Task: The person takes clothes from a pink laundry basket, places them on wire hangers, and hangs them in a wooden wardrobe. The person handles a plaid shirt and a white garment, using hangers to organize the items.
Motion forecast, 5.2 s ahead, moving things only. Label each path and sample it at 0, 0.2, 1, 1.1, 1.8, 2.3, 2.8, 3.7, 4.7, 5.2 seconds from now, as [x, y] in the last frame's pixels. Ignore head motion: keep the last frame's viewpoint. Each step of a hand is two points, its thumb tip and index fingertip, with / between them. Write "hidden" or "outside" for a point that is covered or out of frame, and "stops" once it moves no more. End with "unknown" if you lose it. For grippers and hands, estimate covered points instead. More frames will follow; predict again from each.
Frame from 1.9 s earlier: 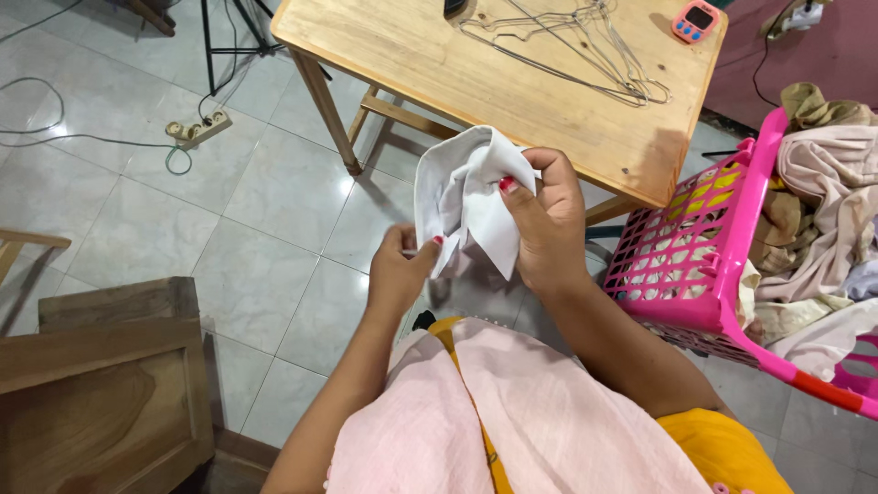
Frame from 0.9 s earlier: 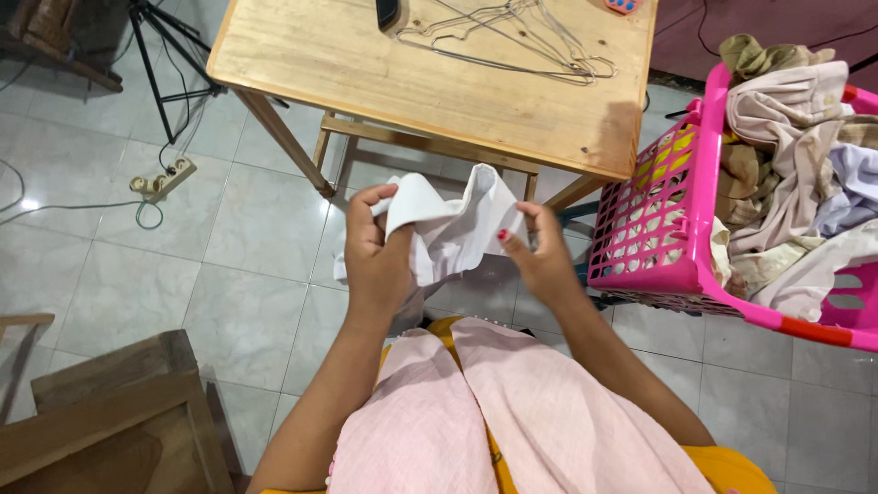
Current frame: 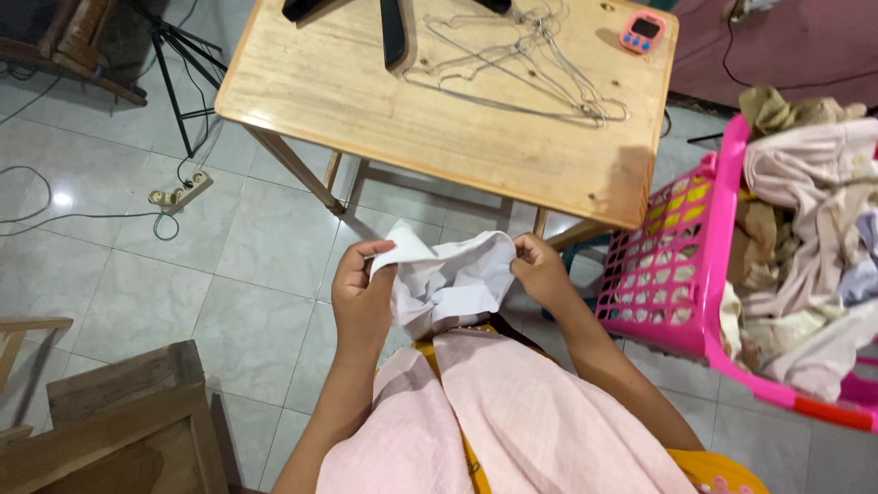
white collared shirt: [447, 279] [442, 247] [455, 198] [458, 197] [462, 241] [481, 303] [589, 397] [635, 477] [598, 449] [587, 468]
silver wire hanger: [524, 80] [524, 80] [531, 81] [539, 79] [581, 151] [645, 313] outside outside outside outside
left hand: [391, 264]/[390, 246] [399, 242]/[395, 223] [420, 201]/[417, 189] [424, 199]/[420, 187] [431, 227]/[435, 214] [471, 264]/[467, 245] [608, 345]/[612, 342] [621, 382]/[631, 373] [552, 361]/[574, 359] [555, 341]/[550, 322]
right hand: [509, 262]/[504, 252] [504, 220]/[502, 219] [545, 99]/[550, 101] [547, 106]/[554, 107] [630, 191]/[615, 196] [694, 359]/[670, 353] outside outside outside outside

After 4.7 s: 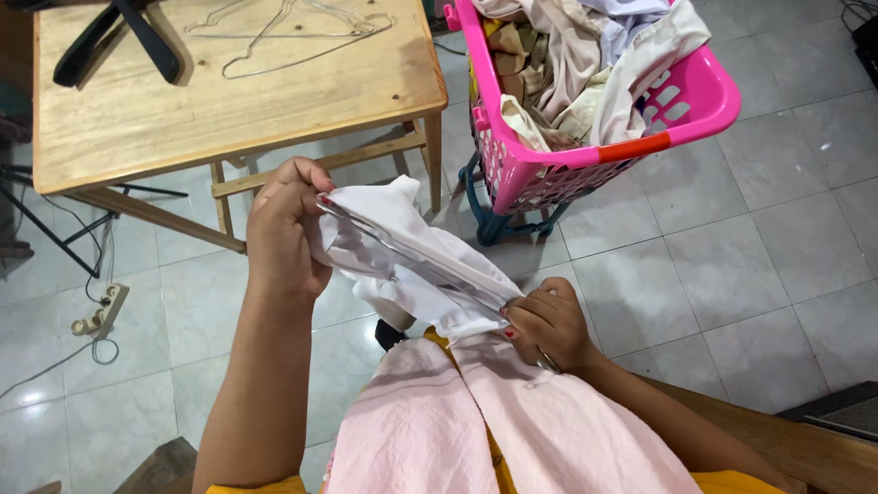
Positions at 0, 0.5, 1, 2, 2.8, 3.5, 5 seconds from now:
white collared shirt: [412, 261] [426, 288] [443, 277] [456, 286] [468, 257] [378, 213] [266, 216]
silver wire hanger: [446, 274] [450, 282] [462, 290] [489, 271] [479, 228] [360, 185] [239, 202]
left hand: [314, 199]/[317, 183] [344, 197]/[328, 183] [361, 211]/[356, 206] [375, 260]/[375, 259] [394, 251]/[378, 254] [285, 240]/[274, 249] [157, 256]/[145, 256]
right hand: [504, 325]/[511, 315] [534, 330]/[522, 305] [498, 321]/[492, 304] [526, 284]/[527, 278] [521, 244]/[553, 223] [423, 224]/[421, 210] [394, 164]/[398, 137]

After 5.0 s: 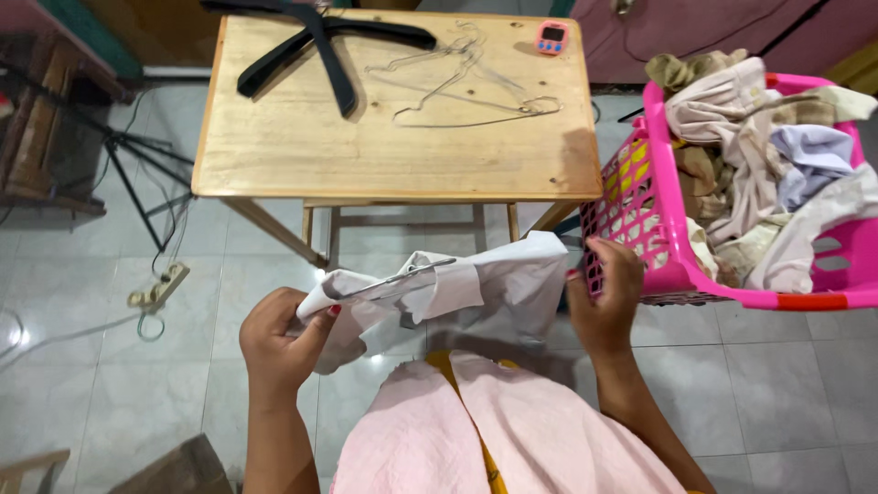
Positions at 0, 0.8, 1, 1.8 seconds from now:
white collared shirt: [442, 291] [463, 295] [468, 289] [462, 366]
silver wire hanger: [418, 270] [427, 313] [442, 313] [435, 376]
left hand: [333, 307]/[322, 305] [435, 341]/[422, 325] [471, 335]/[445, 326] [414, 396]/[382, 410]
right hand: [572, 270]/[586, 246] [496, 247]/[503, 245] [488, 239]/[494, 233] [469, 276]/[475, 271]

